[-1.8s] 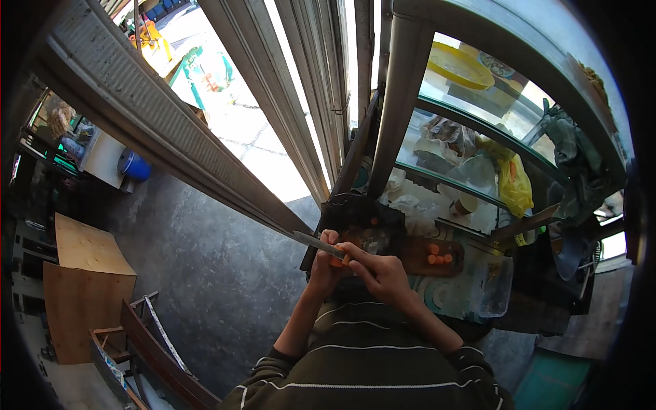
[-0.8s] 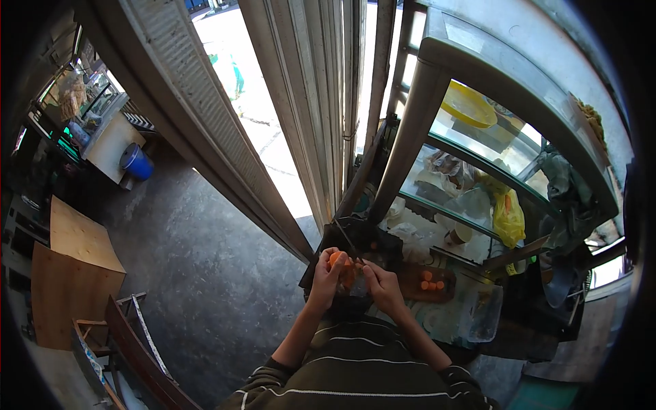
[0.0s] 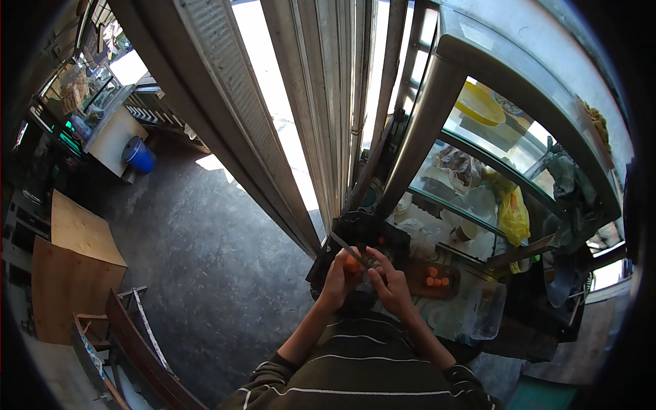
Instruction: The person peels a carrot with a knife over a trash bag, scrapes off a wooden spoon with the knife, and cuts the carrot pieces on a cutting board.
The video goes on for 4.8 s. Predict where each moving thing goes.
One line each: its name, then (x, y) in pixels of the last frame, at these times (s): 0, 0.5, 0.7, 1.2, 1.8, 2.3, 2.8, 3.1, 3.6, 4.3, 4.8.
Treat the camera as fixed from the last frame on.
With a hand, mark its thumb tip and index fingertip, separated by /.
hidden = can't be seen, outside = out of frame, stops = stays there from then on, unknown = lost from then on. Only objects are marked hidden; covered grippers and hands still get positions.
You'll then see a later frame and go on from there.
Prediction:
kitchen knife: (351, 251) (343, 267) (343, 267) (342, 268) (340, 270) (341, 267) (344, 260) (352, 251) (360, 242) (344, 269) (344, 269)
right hand: (371, 271)/(372, 250) (362, 279)/(367, 247) (362, 279)/(366, 247) (358, 280)/(362, 249) (358, 284)/(363, 251) (363, 283)/(364, 254) (366, 278)/(364, 256) (371, 274)/(363, 256) (380, 259)/(367, 250) (363, 283)/(368, 250) (361, 285)/(368, 251)

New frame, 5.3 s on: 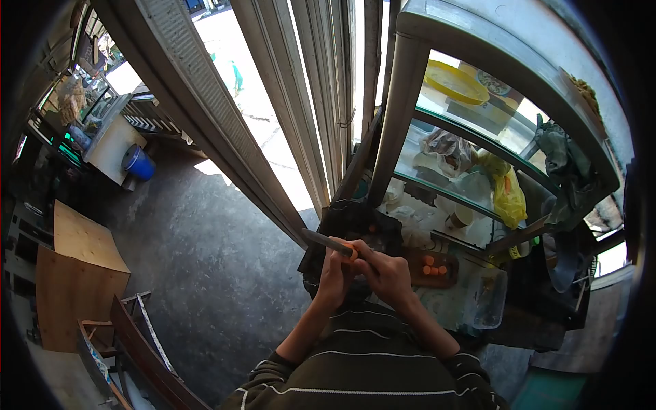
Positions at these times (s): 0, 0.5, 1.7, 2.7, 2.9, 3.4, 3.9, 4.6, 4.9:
kitchen knife: (334, 245) (333, 250) (343, 228) (457, 287) (457, 287) (454, 285) (448, 280) (458, 280) (498, 289)
large carrot chunk: (348, 253) (343, 248) (333, 249) (446, 262) (438, 256) (445, 254) stops
left hand: (339, 244)/(349, 246) (334, 245)/(348, 247) (322, 247)/(342, 249) (425, 274)/(419, 260) (419, 268)/(415, 253) (439, 280)/(442, 260) (424, 271)/(431, 263) (436, 279)/(438, 260) (437, 288)/(440, 273)
right hand: (355, 265)/(356, 237) (360, 265)/(353, 241) (362, 252)/(356, 235) (449, 284)/(452, 288) (454, 286)/(459, 281) (449, 296)/(457, 278) (448, 300)/(455, 286) (451, 284)/(459, 277) (488, 298)/(492, 300)

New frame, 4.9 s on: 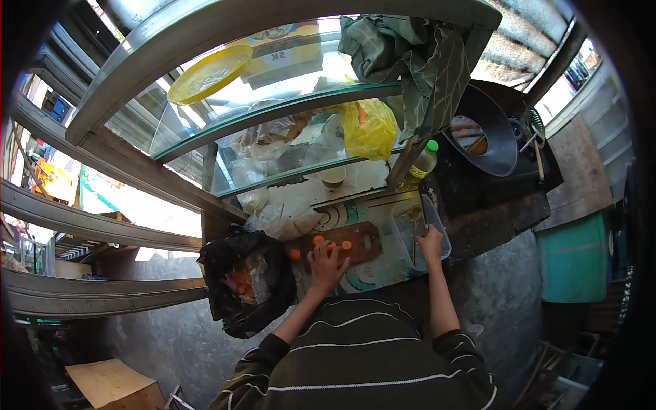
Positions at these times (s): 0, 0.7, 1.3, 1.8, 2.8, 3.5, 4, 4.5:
kitchen knife: (424, 217) (421, 215) (421, 235) (308, 263) (244, 291) (239, 301) (237, 309) (236, 312)
long-handled wooden spoon: (414, 228) (414, 228) (419, 229) (281, 264) (227, 303) (221, 310) (220, 304) (226, 305)
left hand: (346, 261)/(338, 246) (311, 255)/(308, 242) (316, 256)/(308, 246) (298, 290)/(303, 287) (239, 320)/(246, 321) (228, 323)/(224, 332) (227, 323)/(225, 335) (233, 324)/(231, 336)
right hand: (419, 233)/(425, 232) (411, 234)/(421, 230) (420, 230)/(423, 233) (291, 273)/(293, 267) (256, 295)/(273, 289) (250, 304)/(265, 299) stops

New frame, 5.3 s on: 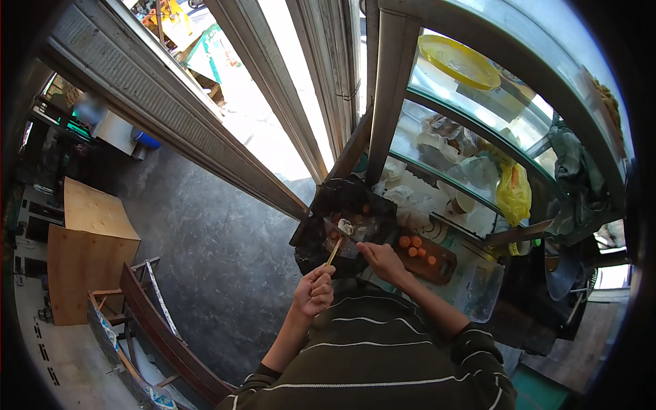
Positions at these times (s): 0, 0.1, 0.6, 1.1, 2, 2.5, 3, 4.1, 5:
kitchen knife: (351, 239) (350, 229) (347, 234) (347, 232) (344, 241) (349, 234) (354, 232) (366, 234) (375, 242)
long-handled wooden spoon: (337, 245) (337, 246) (336, 248) (335, 248) (330, 247) (329, 248) (326, 252) (334, 252) (323, 241)
left hand: (323, 264)/(314, 274) (323, 265)/(314, 275) (323, 267)/(315, 277) (318, 270)/(308, 279) (314, 264)/(305, 278) (314, 266)/(303, 279) (309, 270)/(298, 283) (315, 270)/(309, 287) (313, 261)/(311, 280)
right hand: (361, 245)/(369, 254) (364, 239)/(371, 250) (362, 243)/(371, 251) (363, 243)/(369, 254) (360, 251)/(368, 259) (362, 243)/(365, 252) (366, 239)/(374, 250) (372, 234)/(378, 249) (381, 243)/(389, 252)

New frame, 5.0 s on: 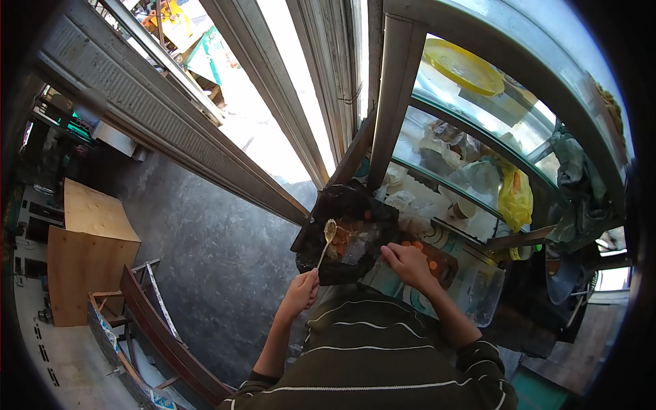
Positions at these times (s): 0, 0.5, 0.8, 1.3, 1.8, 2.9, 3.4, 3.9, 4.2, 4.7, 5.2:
kitchen knife: (377, 249) (363, 248) (363, 248) (366, 247) (368, 246) (373, 241) (364, 244) (367, 245) (367, 241) stops
right hand: (383, 250)/(391, 259) (376, 257)/(388, 261) (377, 257)/(388, 261) (380, 257)/(390, 258) (380, 255)/(392, 256) (385, 248)/(396, 249) (377, 254)/(387, 255) (382, 251)/(393, 250) stops

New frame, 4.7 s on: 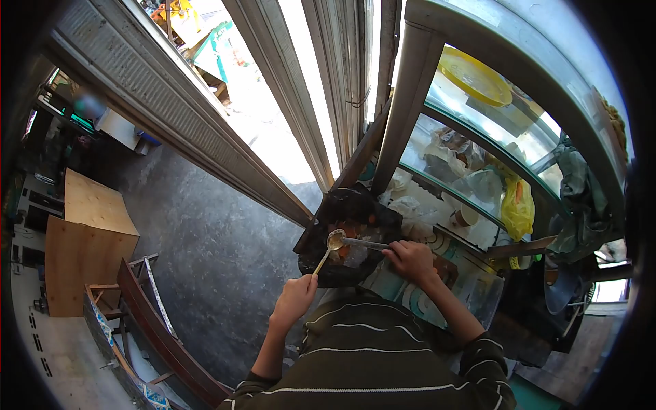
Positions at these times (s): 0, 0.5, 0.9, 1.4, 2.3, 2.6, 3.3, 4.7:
left hand: (316, 276)/(309, 287) (317, 275)/(310, 286) (319, 274)/(312, 286) (315, 277)/(307, 286) (310, 266)/(301, 275) (316, 266)/(308, 275) (323, 266)/(315, 275) (328, 274)/(321, 283)
right hand: (386, 252)/(395, 251) (386, 251)/(396, 250) (385, 250)/(396, 251) (386, 252)/(396, 249) (387, 248)/(396, 247) (382, 255)/(389, 257) (377, 253)/(386, 255) (376, 258)/(370, 276)

